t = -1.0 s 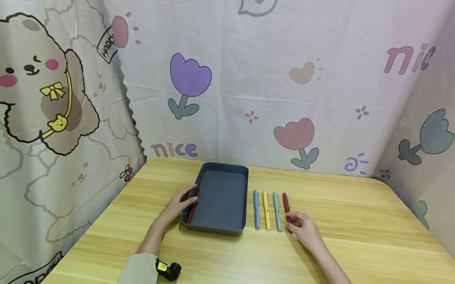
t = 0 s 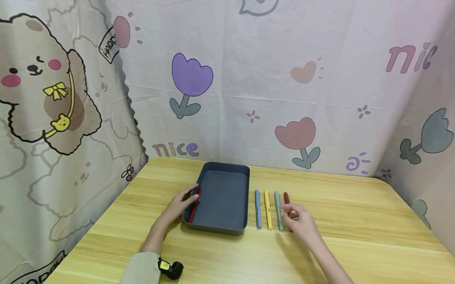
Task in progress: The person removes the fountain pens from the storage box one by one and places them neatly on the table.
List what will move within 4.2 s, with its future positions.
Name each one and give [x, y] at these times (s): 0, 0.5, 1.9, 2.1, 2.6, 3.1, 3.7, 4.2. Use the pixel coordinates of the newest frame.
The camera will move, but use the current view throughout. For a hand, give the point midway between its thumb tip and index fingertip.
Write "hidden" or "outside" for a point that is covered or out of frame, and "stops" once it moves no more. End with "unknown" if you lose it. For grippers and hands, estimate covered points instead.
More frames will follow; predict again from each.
red fountain pen: [196, 206] [196, 206] [196, 206] [196, 205] [196, 205] [202, 203] stops
right hand: [277, 214] [244, 209] [188, 209] [187, 210] [186, 212] [192, 211] [195, 211] [196, 206]

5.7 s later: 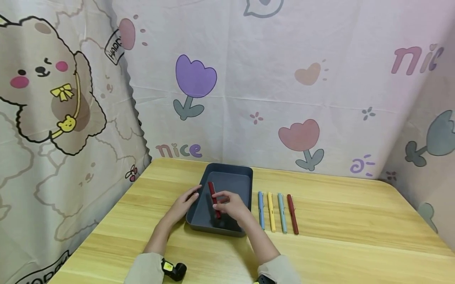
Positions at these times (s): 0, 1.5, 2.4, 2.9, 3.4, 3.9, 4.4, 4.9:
red fountain pen: [215, 200] [255, 199] [281, 202] [296, 206] [302, 209] [306, 212] stops
right hand: [208, 203] [249, 202] [276, 205] [291, 208] [299, 211] [302, 215] stops

